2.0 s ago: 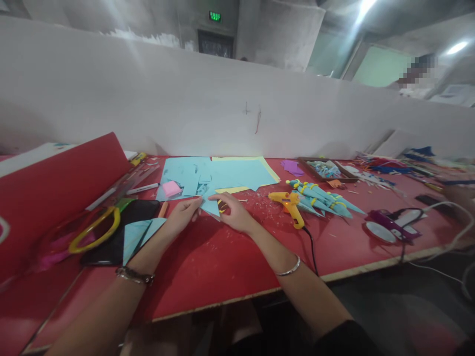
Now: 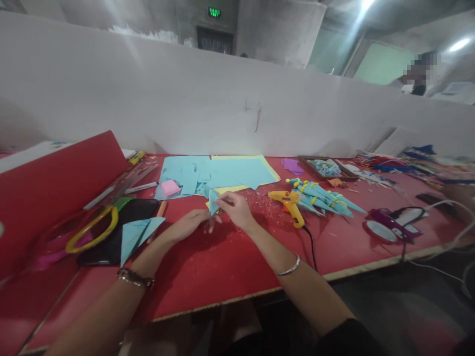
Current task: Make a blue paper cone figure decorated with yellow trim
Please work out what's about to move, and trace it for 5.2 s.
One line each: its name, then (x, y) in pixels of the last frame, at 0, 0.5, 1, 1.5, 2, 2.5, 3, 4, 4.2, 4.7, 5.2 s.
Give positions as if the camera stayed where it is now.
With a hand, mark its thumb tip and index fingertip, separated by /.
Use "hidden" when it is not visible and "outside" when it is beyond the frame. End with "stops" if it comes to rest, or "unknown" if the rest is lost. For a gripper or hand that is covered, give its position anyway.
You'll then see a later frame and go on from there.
folded blue paper cone piece: (213, 203) (211, 201) (214, 198) (209, 206) (201, 221) (207, 206) (209, 202) (191, 201) (192, 198) (196, 201) (204, 196)
thin wooden stick: (240, 199) (240, 199) (240, 199) (240, 199) (240, 199) (240, 199) (240, 199) (221, 206) (223, 209) (224, 200) (227, 197)
left hand: (212, 212)/(217, 224) (215, 207)/(211, 220) (211, 204)/(210, 221) (211, 205)/(205, 212) (207, 201)/(201, 210) (207, 202)/(202, 215) (209, 202)/(203, 218) (196, 193)/(197, 202) (196, 193)/(196, 204) (202, 197)/(197, 209) (202, 201)/(195, 211)
right hand: (216, 201)/(218, 204) (215, 201)/(220, 203) (210, 203)/(212, 205) (209, 212)/(214, 219) (202, 222)/(214, 226) (205, 211)/(215, 220) (213, 200)/(215, 215) (240, 201)/(235, 200) (241, 200)/(236, 200) (236, 196)/(234, 195) (236, 196)/(233, 194)

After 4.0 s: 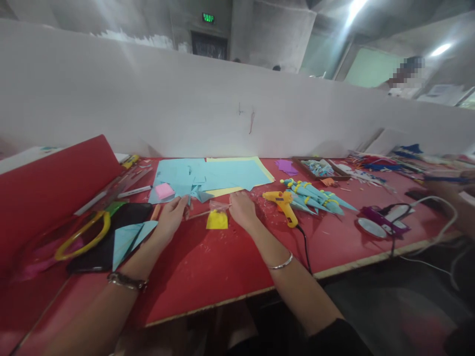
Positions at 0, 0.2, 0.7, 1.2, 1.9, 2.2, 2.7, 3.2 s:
folded blue paper cone piece: (186, 204) (187, 201) (190, 204) (198, 199) (205, 203) stops
thin wooden stick: (215, 209) (217, 211) (218, 202) (221, 199) (224, 205) stops
left hand: (190, 196)/(191, 205) (190, 196)/(190, 207) (196, 199)/(191, 212) (196, 203)/(189, 214) (201, 209)/(196, 219) (204, 215)/(203, 219) (202, 210)/(193, 221) (203, 210)/(194, 223)
right hand: (235, 203)/(230, 202) (236, 202)/(231, 202) (231, 198)/(229, 197) (231, 198)/(228, 196) (207, 211)/(212, 214) (208, 210)/(211, 213) (208, 211)/(211, 215) (205, 212)/(211, 216)

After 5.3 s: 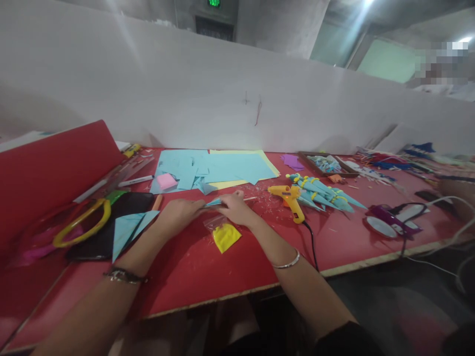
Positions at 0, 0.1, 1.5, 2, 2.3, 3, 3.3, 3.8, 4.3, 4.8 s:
left hand: (205, 209)/(203, 207) (206, 208)/(208, 204) (206, 208)/(199, 224) (205, 202)/(195, 214) (205, 199)/(195, 213) (205, 199)/(194, 211) (205, 199)/(191, 213) (206, 196)/(195, 214) (207, 202)/(193, 217) (207, 205)/(199, 215)
right hand: (212, 206)/(211, 209) (211, 206)/(210, 208) (208, 209)/(210, 211) (210, 205)/(212, 212) (209, 205)/(212, 208) (208, 204)/(204, 204) stops

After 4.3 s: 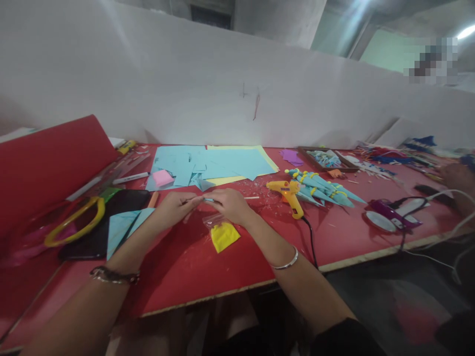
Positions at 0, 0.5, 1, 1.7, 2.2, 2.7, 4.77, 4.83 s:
thin wooden stick: (232, 199) (230, 201) (229, 202) (231, 202) (232, 200) (231, 201) (227, 185) (225, 182)
right hand: (205, 202)/(199, 198) (205, 203)/(201, 201) (202, 205)/(200, 203) (205, 202)/(202, 202) (204, 202)/(208, 203) (205, 201)/(205, 204) (221, 188)/(220, 182) (225, 185)/(222, 180)

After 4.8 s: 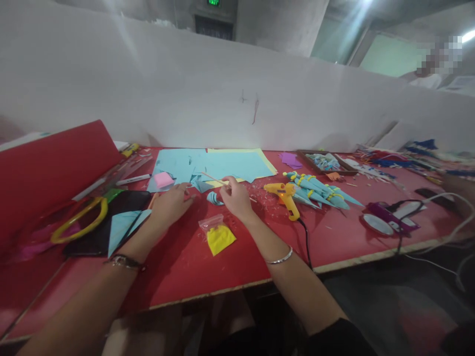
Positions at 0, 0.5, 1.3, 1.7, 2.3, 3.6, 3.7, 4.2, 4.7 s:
folded blue paper cone piece: (205, 187) (202, 184) (209, 190) (210, 188) (217, 188) (218, 182) (217, 182) (211, 185) (204, 183)
thin wooden stick: (223, 184) (223, 182) (216, 179) (213, 190) (225, 184) (226, 194) (225, 194) (221, 200) (228, 186)
left hand: (195, 195)/(192, 186) (204, 186)/(199, 180) (205, 186)/(202, 187) (205, 188)/(201, 191) (215, 198)/(209, 185) (200, 182)/(204, 185) (203, 183)/(208, 185) (210, 191)/(203, 200) (202, 184)/(202, 190)
right hand: (224, 186)/(221, 181) (227, 187)/(221, 183) (217, 192)/(213, 179) (211, 190)/(208, 178) (224, 182)/(222, 181) (224, 183)/(221, 182) (222, 183)/(220, 182) (218, 190)/(215, 183) (230, 190)/(220, 187)

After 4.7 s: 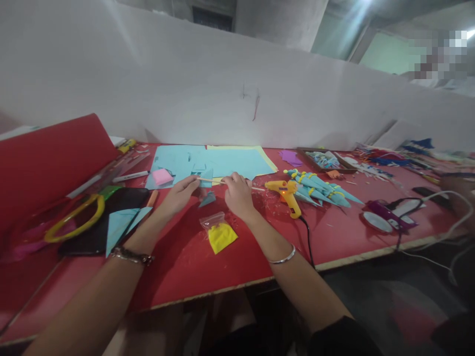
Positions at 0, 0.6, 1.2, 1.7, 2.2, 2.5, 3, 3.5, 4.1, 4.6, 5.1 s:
folded blue paper cone piece: (205, 180) (213, 229) (213, 229) (232, 250) (198, 188) (200, 190) (202, 185) (200, 185) (195, 185) (192, 201) (195, 201)
thin wooden stick: (229, 184) (229, 189) (230, 183) (231, 183) (225, 183) (223, 188) (225, 189) (225, 187) (217, 186) (213, 194) (212, 199)
left hand: (203, 181)/(202, 188) (207, 184)/(207, 189) (223, 238)/(236, 219) (228, 238)/(232, 242) (198, 192)/(203, 191) (201, 188)/(202, 195) (199, 183)/(200, 188) (196, 182)/(195, 192) (190, 183)/(192, 183) (200, 188)/(200, 185) (205, 192)/(204, 192)
right hand: (230, 188)/(220, 185) (225, 191)/(216, 189) (235, 184)/(226, 180) (232, 186)/(223, 181) (217, 181)/(214, 184) (210, 187)/(210, 192) (212, 189)/(210, 192) (213, 187)/(212, 190) (210, 188)/(204, 181) (201, 196)/(205, 202) (200, 201)/(201, 205)

